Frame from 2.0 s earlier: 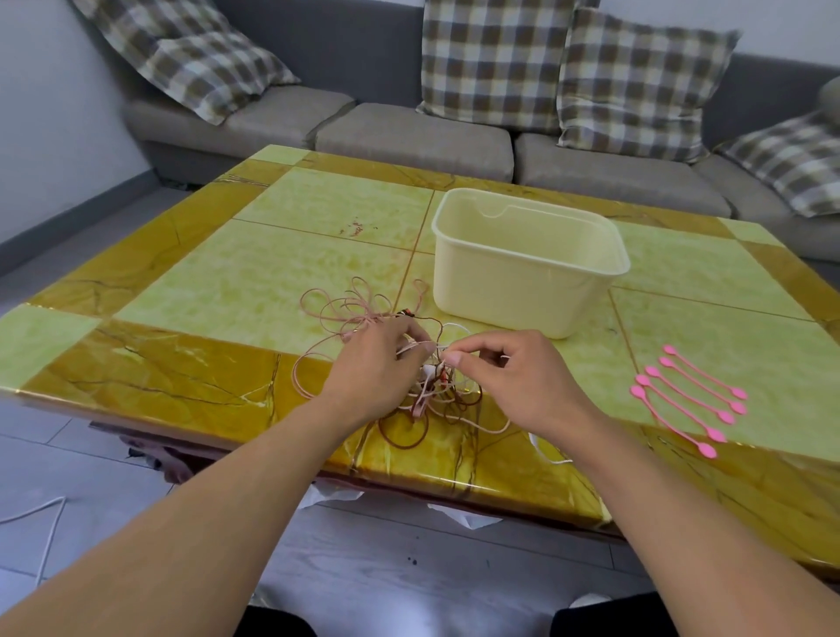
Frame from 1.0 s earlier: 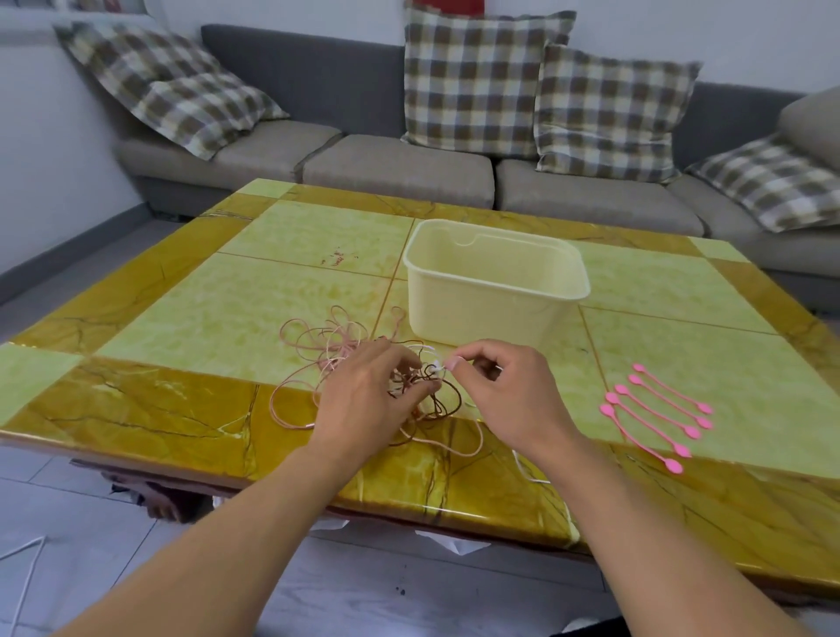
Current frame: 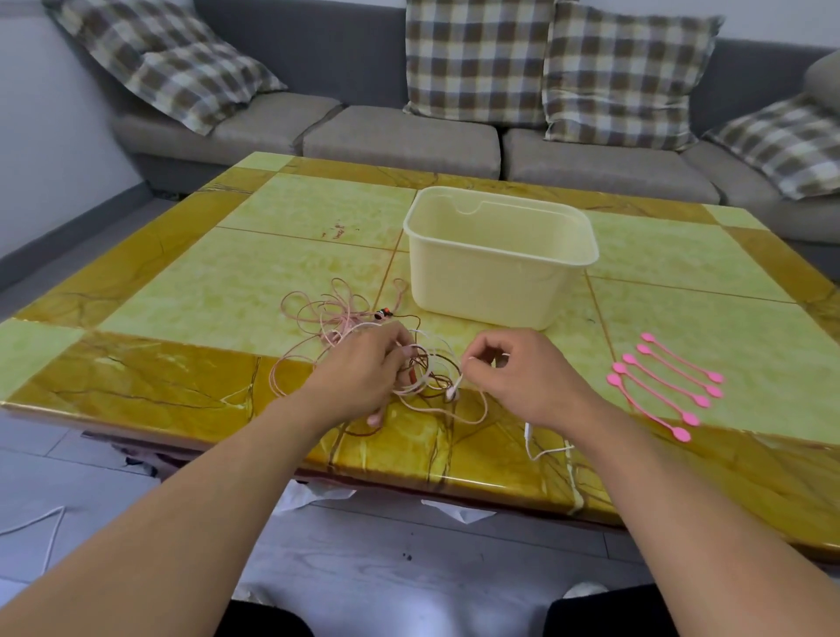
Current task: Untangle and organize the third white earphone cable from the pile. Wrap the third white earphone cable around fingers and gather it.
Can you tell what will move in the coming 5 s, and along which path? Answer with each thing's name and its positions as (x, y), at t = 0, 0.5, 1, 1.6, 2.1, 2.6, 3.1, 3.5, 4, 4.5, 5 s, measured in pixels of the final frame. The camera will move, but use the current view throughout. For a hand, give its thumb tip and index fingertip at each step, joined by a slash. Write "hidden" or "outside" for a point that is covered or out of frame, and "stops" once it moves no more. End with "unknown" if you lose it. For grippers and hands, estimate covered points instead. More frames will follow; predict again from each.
white earphone cable: (470, 373) (481, 377) (489, 403) (579, 304) (495, 390) (496, 383) (563, 358) (549, 355) (546, 410) (535, 397) (523, 389)
tangled pile of earphones: (357, 348) (355, 351) (331, 350) (329, 337) (322, 345) (317, 340) (318, 335) (320, 348) stops
left hand: (409, 345)/(411, 357) (331, 327)/(331, 310) (443, 388)/(442, 356) (355, 358)/(363, 306) (412, 368)/(426, 335) (397, 367)/(382, 303) (361, 349)/(364, 321) (369, 327)/(363, 293) (439, 358)/(426, 368) (444, 278)/(434, 310) (477, 282)/(479, 309)
right hand: (464, 365)/(465, 377) (476, 382)/(489, 383) (482, 414)/(501, 387) (594, 259)/(583, 283) (463, 407)/(486, 393) (475, 384)/(477, 391) (491, 378)/(507, 381) (504, 347)/(514, 371) (484, 375)/(487, 369) (495, 389)/(485, 361) (496, 350)/(489, 328)

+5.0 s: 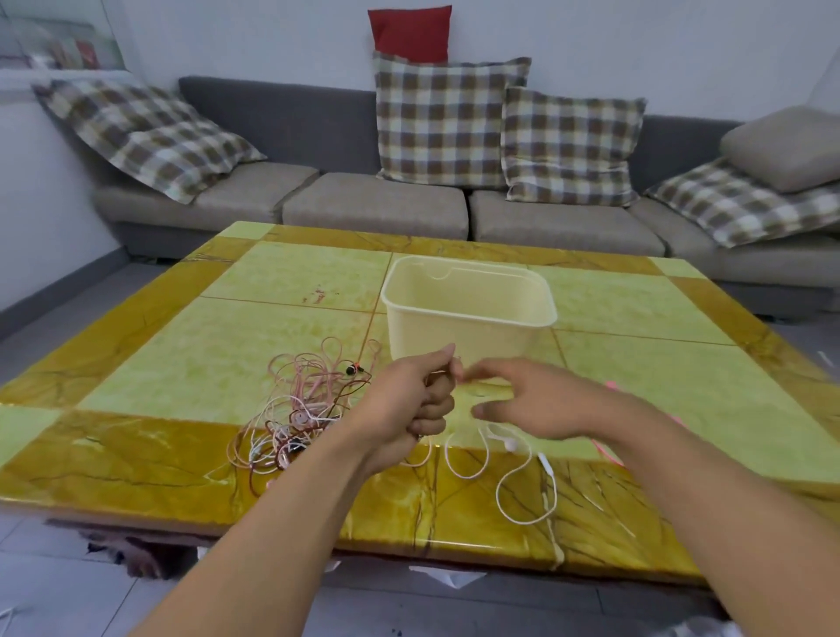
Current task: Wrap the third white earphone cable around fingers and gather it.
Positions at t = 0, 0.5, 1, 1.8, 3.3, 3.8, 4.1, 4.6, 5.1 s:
white earphone cable: (499, 447) (518, 451) (528, 441) (534, 451) (519, 430) (475, 388) (461, 380) (508, 383) (469, 392)
left hand: (450, 349)/(453, 374) (471, 337)/(479, 354) (441, 372)/(472, 362) (505, 450)/(556, 395) (524, 464)/(569, 435) (484, 356)/(494, 342) (458, 388)/(456, 328) (514, 389)/(551, 404) (463, 352)/(490, 342)
right hand: (471, 409)/(464, 388) (488, 397)/(481, 405) (507, 384)/(526, 411) (517, 375)/(512, 384) (530, 351)/(528, 356) (477, 421)/(490, 454) (469, 448)/(475, 462) (513, 361)/(511, 367) (479, 398)/(471, 414)

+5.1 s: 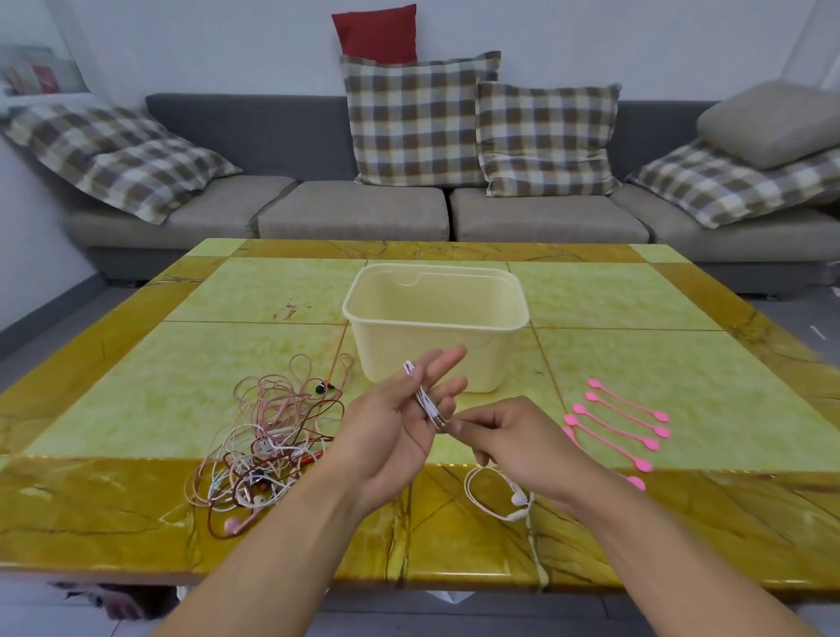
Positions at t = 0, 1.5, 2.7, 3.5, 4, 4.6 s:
white earphone cable: (432, 410) (443, 434) (462, 452) (471, 453) (477, 456) (489, 435)
left hand: (423, 367)/(451, 354) (444, 394)/(458, 465) (471, 402)/(468, 474) (477, 424)/(464, 478) (490, 410)/(474, 411) (484, 451)/(492, 427)
right hand: (443, 415)/(435, 434) (489, 384)/(488, 421) (478, 426)/(484, 430) (488, 441)/(475, 436) (490, 426)/(486, 437) (498, 423)/(498, 440)

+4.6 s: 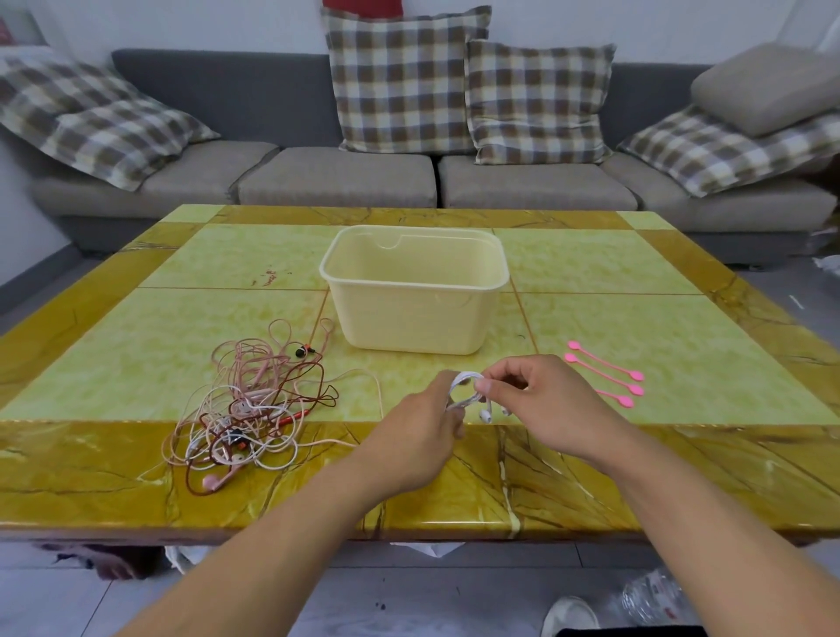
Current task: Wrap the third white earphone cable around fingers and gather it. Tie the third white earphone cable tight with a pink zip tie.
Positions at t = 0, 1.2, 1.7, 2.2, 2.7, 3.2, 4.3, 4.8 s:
white earphone cable: (466, 391) (522, 374) (522, 395) (481, 396) (468, 364) (490, 393) (490, 411) (487, 406)
pink zip tie: hidden (573, 417) (533, 331) (498, 379) (458, 377) (477, 400) (471, 411) (471, 407)
left hand: (462, 406)/(470, 384) (503, 355)/(499, 396) (504, 376)/(502, 420) (472, 383)/(493, 405) (459, 364)/(496, 379) (493, 378)/(512, 407) (479, 379)/(492, 425) (478, 372)/(489, 413)
right hand: (475, 379)/(475, 395) (567, 416)/(578, 407) (545, 332)/(541, 343) (485, 371)/(485, 381) (476, 388)/(462, 387) (500, 408)/(481, 375) (487, 401)/(486, 401) (486, 394)/(495, 396)

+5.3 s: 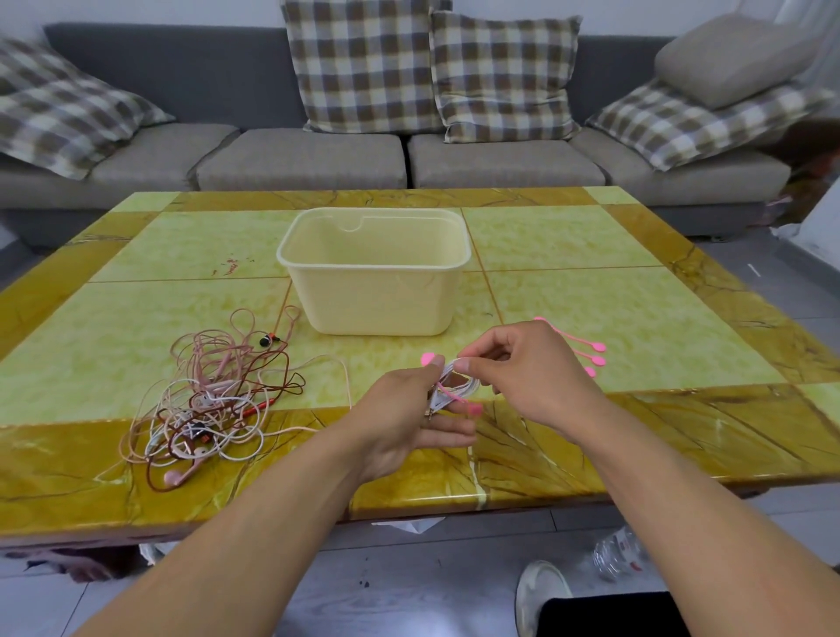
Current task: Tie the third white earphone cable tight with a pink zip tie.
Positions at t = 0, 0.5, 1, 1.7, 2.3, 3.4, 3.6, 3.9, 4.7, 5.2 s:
white earphone cable: (450, 387) (452, 374) (485, 398) (435, 344) (450, 336) (462, 357) (456, 377) (439, 375) (449, 391) (456, 397)
pink zip tie: (448, 391) (440, 366) (459, 375) (427, 343) (429, 339) (445, 337) (446, 342) (446, 340) (451, 356) (458, 364)
left hand: (444, 357)/(470, 388) (449, 357)/(459, 362) (474, 387)/(471, 385) (427, 333)/(419, 334) (442, 323)/(433, 321) (443, 337)/(464, 334) (444, 340)/(465, 343) (442, 338)/(466, 347) (451, 371)/(471, 365) (456, 379)/(469, 369)
right hand: (455, 365)/(461, 364) (465, 363)/(465, 362) (463, 364)/(457, 379) (444, 350)/(442, 341) (442, 349)/(430, 327) (472, 353)/(437, 351) (466, 353)/(443, 365) (450, 344)/(459, 315) (452, 363)/(449, 353) (454, 367)/(458, 355)

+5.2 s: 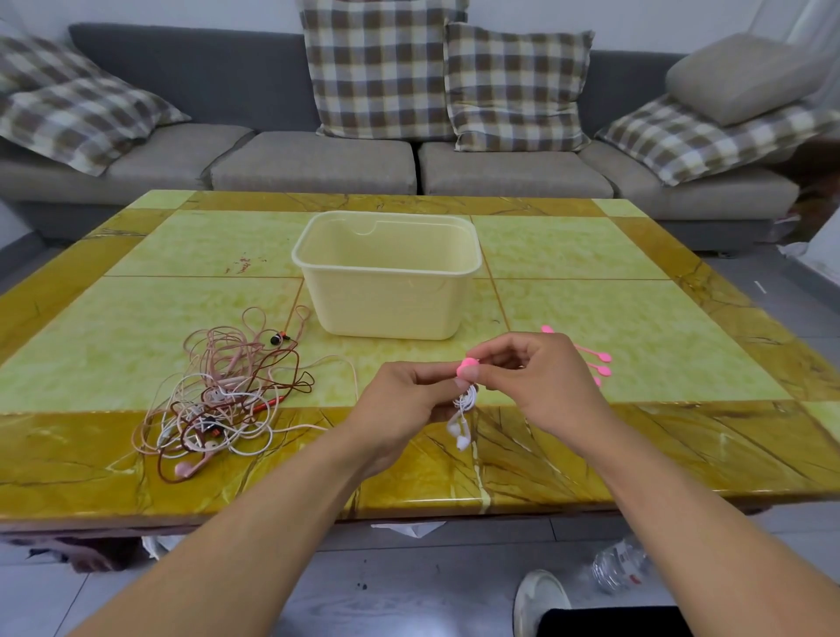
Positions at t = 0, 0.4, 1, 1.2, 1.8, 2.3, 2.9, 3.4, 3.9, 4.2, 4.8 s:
white earphone cable: (465, 401) (467, 401) (449, 394) (452, 395) (445, 398) (450, 371) (457, 387) (450, 366) (448, 361) (447, 357) (432, 338)
pink zip tie: (467, 368) (460, 363) (461, 367) (459, 366) (459, 369) (457, 366) (467, 384) (456, 369) (452, 365) (452, 359) (435, 341)
left hand: (464, 383)/(477, 373) (466, 372)/(471, 361) (449, 366)/(465, 369) (444, 366)/(466, 377) (455, 365)/(466, 376) (455, 384)/(447, 361) (459, 386)/(451, 365) (443, 356)/(437, 357) (435, 354)/(426, 347) (436, 356)/(423, 341) (417, 337)/(432, 347)
right hand: (463, 371)/(468, 359) (453, 368)/(458, 350) (458, 364)/(460, 351) (458, 365)/(460, 355) (454, 370)/(457, 354) (454, 373)/(456, 366) (459, 364)/(462, 363) (468, 366)/(487, 354) (463, 360)/(475, 352) (466, 353)/(480, 340) (427, 358)/(428, 346)

